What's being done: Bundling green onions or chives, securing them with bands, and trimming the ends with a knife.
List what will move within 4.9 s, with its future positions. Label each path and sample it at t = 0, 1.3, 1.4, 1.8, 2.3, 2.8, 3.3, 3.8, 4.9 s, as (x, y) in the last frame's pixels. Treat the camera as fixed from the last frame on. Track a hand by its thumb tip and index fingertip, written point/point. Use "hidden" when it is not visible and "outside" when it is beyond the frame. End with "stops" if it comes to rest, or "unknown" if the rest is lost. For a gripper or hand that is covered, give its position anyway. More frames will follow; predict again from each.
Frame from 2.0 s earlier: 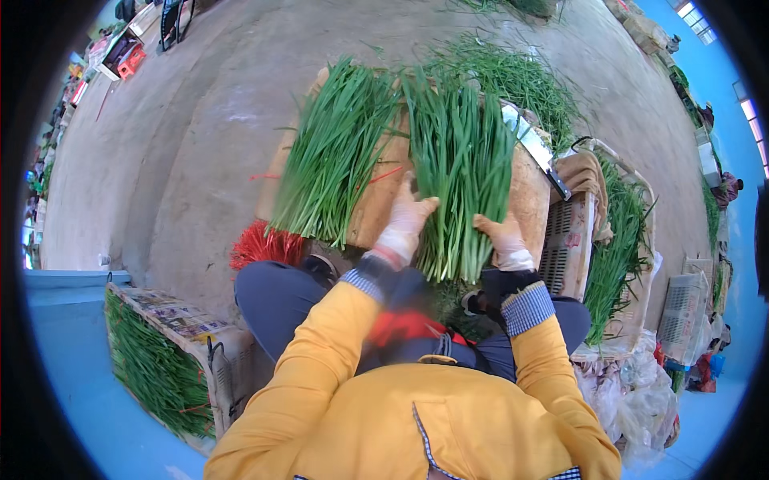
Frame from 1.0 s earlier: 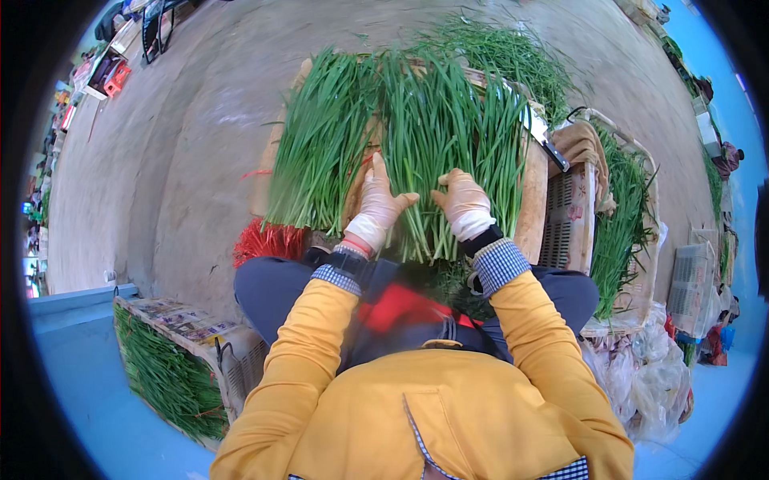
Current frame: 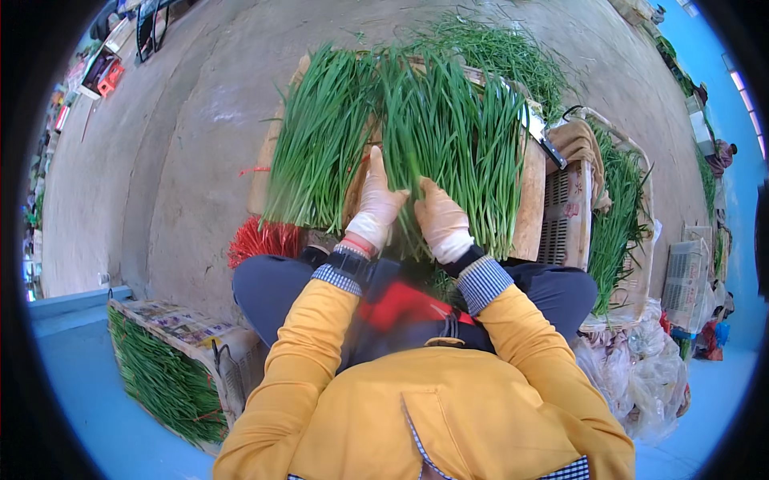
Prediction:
bunch of green chives: (442, 150) (459, 155) (453, 158) (440, 153) (440, 149) (433, 147) (506, 97) (566, 127) (323, 127)
left hand: (402, 194)/(374, 147) (440, 169)/(408, 151) (429, 167)/(395, 146) (435, 167)/(433, 155) (449, 165)/(438, 148) (449, 160)/(440, 162) (524, 184)/(510, 133) (511, 210)/(517, 151) (315, 105)/(319, 110)
right hand: (417, 196)/(425, 175) (514, 172)/(519, 160) (517, 170)/(528, 158) (471, 179)/(478, 168) (473, 187)/(484, 152) (444, 174)/(437, 179) (487, 196)/(506, 151) (532, 168)/(524, 147) (299, 119)/(309, 122)

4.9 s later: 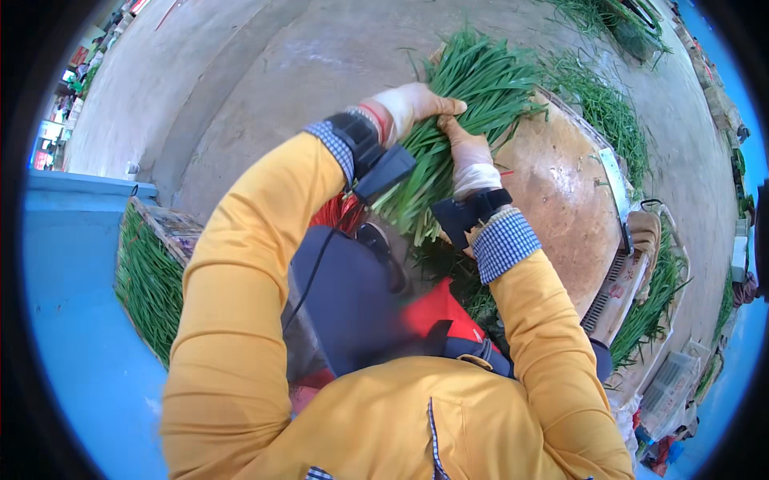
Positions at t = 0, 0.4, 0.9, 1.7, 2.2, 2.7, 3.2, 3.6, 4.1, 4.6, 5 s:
bunch of green chives: (454, 126) (450, 134) (463, 143) (467, 142) (464, 131) (463, 142) (444, 142) (444, 142) (444, 142) (453, 141) (458, 138)
left hand: (466, 106)/(461, 109) (449, 139)/(420, 81) (459, 185)/(442, 100) (460, 180)/(439, 95) (455, 180)/(439, 97) (460, 121)/(429, 83) (380, 156)/(390, 141) (383, 156)/(396, 146) (373, 151)/(384, 137) (418, 161)/(405, 125) (411, 146)/(389, 123)
right hand: (443, 109)/(445, 115) (462, 106)/(488, 126) (497, 162)/(507, 174) (481, 223)/(478, 227) (451, 198)/(450, 185) (481, 200)/(485, 197) (370, 243)/(354, 224) (334, 221)/(326, 209) (385, 288)/(375, 283) (406, 285)/(397, 274) (441, 308)/(446, 304)

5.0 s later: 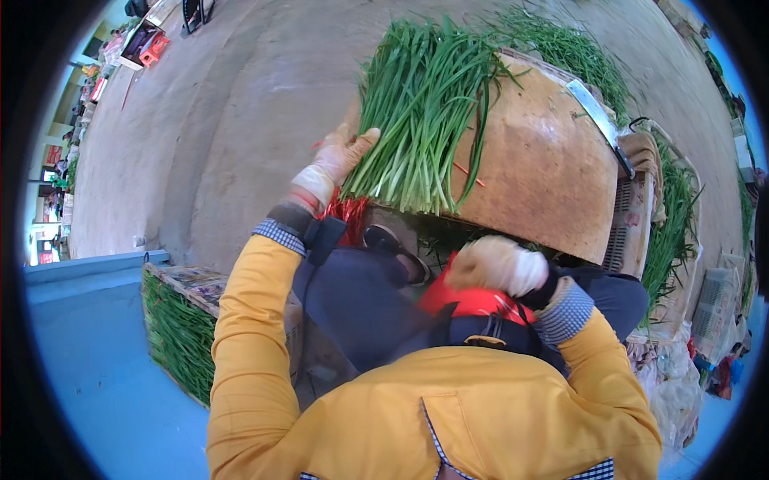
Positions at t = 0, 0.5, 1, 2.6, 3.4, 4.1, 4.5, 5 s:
red tie band: (469, 174) (469, 174) (469, 174) (468, 162) (467, 153) (448, 139) (442, 142) hidden
left hand: (378, 135)/(357, 123) (441, 149)/(413, 85) (440, 143)/(402, 75) (439, 172)/(454, 163) (342, 141)/(342, 129) (364, 125)/(362, 120) (376, 128)/(375, 132) (376, 133)/(399, 133)
right hand: (454, 281)/(459, 277) (439, 170)/(451, 182) (477, 179)/(489, 191) (472, 164)/(475, 163) (474, 148)/(466, 146) (447, 140)/(448, 129) (450, 142)/(447, 132) (373, 158)/(367, 147)

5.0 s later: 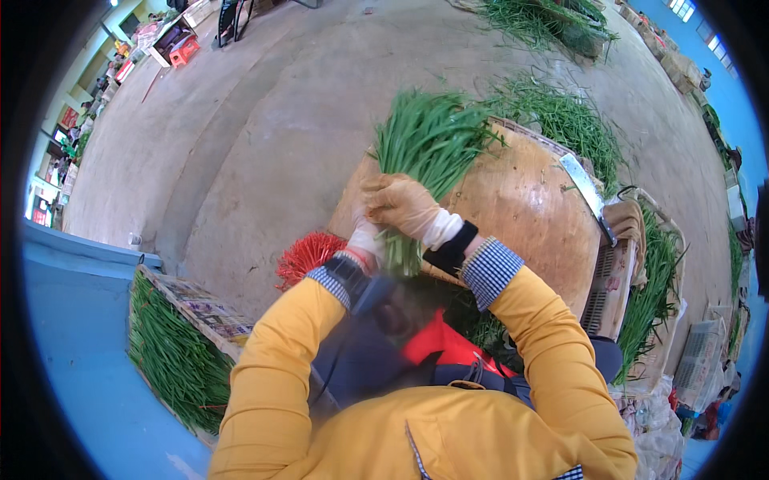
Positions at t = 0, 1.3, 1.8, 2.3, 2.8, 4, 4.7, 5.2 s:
bunch of green chives: (423, 168) (417, 176) (417, 176) (418, 176) (424, 176) (431, 175) (430, 178) (428, 183)
red tie band: hidden (395, 194) (398, 191) (399, 192) (408, 193) (443, 208) (440, 221) (440, 220)
left hand: (374, 193)/(396, 194) (397, 214)/(388, 184) (398, 200)/(401, 186) (400, 202)/(400, 190) (398, 193)/(403, 193) (441, 215)/(440, 185) (443, 246)/(402, 189) (404, 241)/(386, 215)
right hand: (370, 218)/(366, 207) (406, 207)/(397, 171) (404, 204)/(405, 164) (403, 204)/(403, 163) (403, 207)/(401, 168) (431, 222)/(428, 216) (473, 213)/(462, 216) (424, 240)/(436, 254)

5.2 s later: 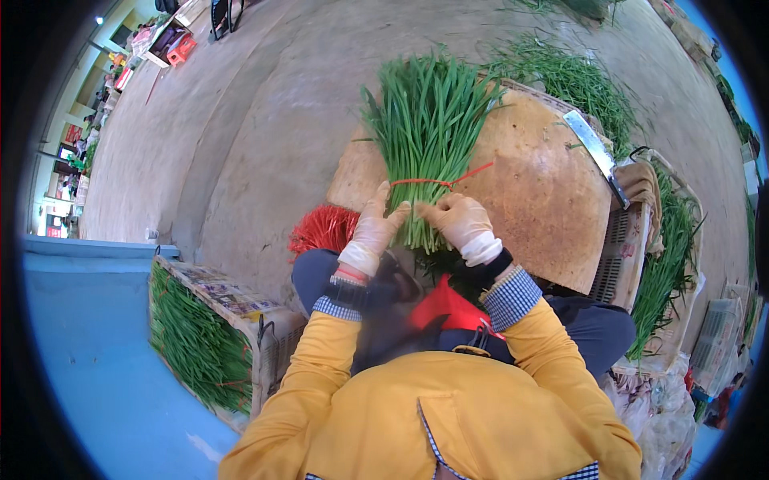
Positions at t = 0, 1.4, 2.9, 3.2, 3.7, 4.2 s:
red tie band: (440, 182) (427, 186) (430, 190) (423, 190) (424, 189) (428, 183)
left hand: (406, 205)/(388, 181) (411, 142)/(409, 136) (424, 159)/(387, 112) (416, 159)/(377, 120) (417, 154)/(378, 119) (414, 129)/(370, 87)
right hand: (423, 203)/(439, 217) (434, 159)/(447, 153) (483, 112)/(485, 105) (455, 114)/(457, 122) (471, 94)/(479, 100) (501, 72)/(504, 77)

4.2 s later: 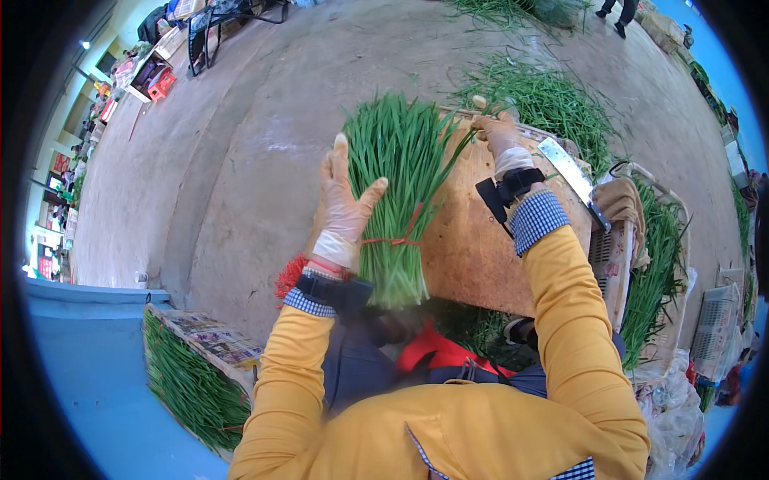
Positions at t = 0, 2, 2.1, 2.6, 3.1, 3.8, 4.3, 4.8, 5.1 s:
bunch of green chives: (394, 194) (388, 200) (390, 199) (395, 201) (399, 202) (412, 200) stops
red tie band: (401, 240) hidden hidden (408, 238) (416, 235) (435, 234) stops
left hand: (385, 183)/(339, 142) (428, 235)/(426, 167) (426, 226)/(423, 163) (378, 238)/(352, 225) (407, 236)/(365, 217) (392, 231)/(379, 229) (411, 228)/(418, 223) (428, 240)/(425, 223) (427, 244)/(424, 223)
right hand: (472, 110)/(476, 114) (623, 13)/(623, 11) (652, 39)/(649, 38) (446, 238)/(451, 239) (437, 261)/(436, 255) (427, 262)/(428, 250) (435, 246)/(439, 244) (383, 328)/(376, 323) (409, 351)/(394, 347)

